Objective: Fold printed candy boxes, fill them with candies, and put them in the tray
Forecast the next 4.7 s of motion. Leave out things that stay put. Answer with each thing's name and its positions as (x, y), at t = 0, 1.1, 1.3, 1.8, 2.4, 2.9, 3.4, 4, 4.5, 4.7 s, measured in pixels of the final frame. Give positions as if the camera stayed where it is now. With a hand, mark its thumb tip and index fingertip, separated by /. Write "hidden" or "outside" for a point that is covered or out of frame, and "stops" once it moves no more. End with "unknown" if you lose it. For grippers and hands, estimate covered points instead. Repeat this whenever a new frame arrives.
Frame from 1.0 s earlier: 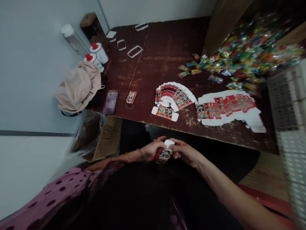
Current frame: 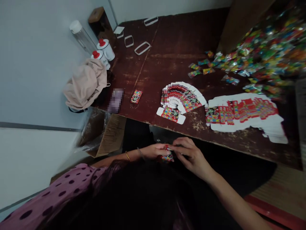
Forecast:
small red printed candy box: (167, 155) (168, 119) (169, 121) (167, 129) (167, 126) (160, 129) (144, 99) (149, 109) (140, 95) (139, 97)
left hand: (172, 153)/(175, 153) (175, 119)/(174, 120) (175, 126)/(173, 121) (169, 121)/(173, 126) (168, 124)/(174, 125) (167, 128)/(170, 124) (144, 100)/(142, 93) (137, 102)/(135, 93) (135, 100)/(136, 98) (132, 101)/(132, 96)
right hand: (176, 151)/(168, 147) (203, 84)/(203, 86) (179, 113)/(179, 112) (176, 119)/(173, 117) (170, 125)/(166, 122) (168, 126)/(163, 119) (151, 98)/(149, 96) (147, 100)/(147, 99) (141, 88)/(141, 88) (152, 100)/(152, 97)

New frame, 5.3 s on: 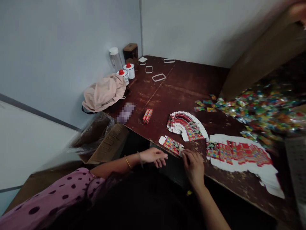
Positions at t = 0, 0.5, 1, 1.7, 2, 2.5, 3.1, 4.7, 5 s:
small red printed candy box: (172, 146) (165, 142) (168, 157) (171, 158) (170, 166) (163, 177) (161, 177) (172, 147) (166, 151)
left hand: (167, 153)/(166, 158) (170, 149)/(172, 146) (175, 160)/(178, 163) (180, 155)/(174, 150) (178, 163)/(174, 153) (168, 165)/(167, 164) (166, 169)/(171, 177) (178, 154)/(177, 145) (167, 139)/(173, 149)
right hand: (181, 154)/(181, 149) (176, 158)/(172, 152) (185, 157)/(177, 149) (181, 155)/(183, 147) (182, 163)/(183, 161) (175, 170)/(171, 162) (167, 165)/(163, 167) unknown

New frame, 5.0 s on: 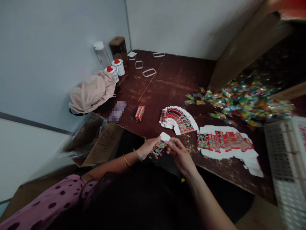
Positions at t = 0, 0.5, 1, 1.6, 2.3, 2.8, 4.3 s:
small red printed candy box: (160, 146) (158, 149) (157, 147) (151, 121) (144, 113) stops
small red printed candy box: hidden hidden hidden hidden (187, 132) (168, 153) (157, 170)
left hand: (159, 135)/(166, 144) (160, 140)/(165, 147) (162, 143)/(166, 144) (143, 122)/(142, 113) (162, 135)/(165, 137) (176, 155)/(174, 154) (157, 167)/(161, 154)
right hand: (171, 141)/(169, 139) (168, 146)/(167, 144) (165, 142)/(159, 139) (150, 115)/(149, 114) (181, 142)/(178, 138) (171, 148)/(171, 146) (163, 165)/(158, 169)

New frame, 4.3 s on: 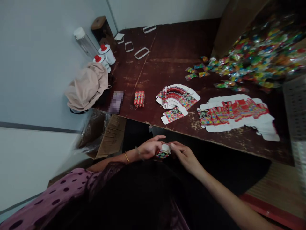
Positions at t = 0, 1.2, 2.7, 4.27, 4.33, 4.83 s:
small red printed candy box: (163, 151) (169, 132) (163, 130) (145, 98) stops
small red printed candy box: (174, 114) (174, 114) (174, 114) (170, 136) (170, 134) (171, 139)
left hand: (162, 148)/(166, 136) (167, 133)/(166, 128) (166, 128)/(171, 125) (178, 142)/(177, 132) (178, 145)/(177, 136) (176, 136)/(172, 131)
right hand: (168, 145)/(164, 150) (189, 103)/(187, 102) (168, 122)/(164, 121) (171, 132)/(171, 127) (170, 134)/(169, 131) (176, 133)/(180, 126)

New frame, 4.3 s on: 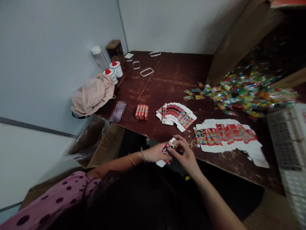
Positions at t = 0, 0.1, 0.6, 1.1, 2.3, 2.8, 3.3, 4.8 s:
small red printed candy box: (167, 151) (167, 149) (167, 154) (165, 170) (160, 158) (159, 139) (162, 142) (152, 121)
left hand: (174, 158)/(174, 148) (174, 161)/(174, 152) (173, 152)/(169, 147) (167, 163)/(167, 163) (159, 155)/(162, 146) (163, 145)/(164, 141) (166, 145)/(168, 143) (150, 132)/(149, 120)
right hand: (168, 147)/(168, 143) (167, 150)/(166, 146) (173, 149)/(177, 142) (168, 159)/(167, 161) (166, 156)/(165, 146) unknown

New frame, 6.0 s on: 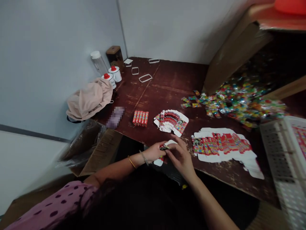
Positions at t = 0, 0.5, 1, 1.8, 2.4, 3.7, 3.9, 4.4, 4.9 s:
small red printed candy box: (164, 151) (166, 153) (163, 178) (154, 176) (167, 155) (160, 148) (157, 153) (159, 150) (154, 153)
left hand: (171, 155)/(171, 152) (173, 156)/(168, 156) (167, 173)/(166, 168) (158, 175)/(162, 168) (171, 164)/(174, 158) (161, 145)/(163, 151) (159, 144)/(163, 151) (159, 148)/(162, 149) (160, 152)/(163, 150)
right hand: (167, 148)/(165, 145) (171, 151)/(170, 147) (171, 169)/(170, 169) (159, 176)/(153, 169) (196, 120)/(195, 116) (160, 148)/(162, 148) (160, 149)/(160, 148) (159, 149)/(158, 147) (161, 148)/(157, 142)

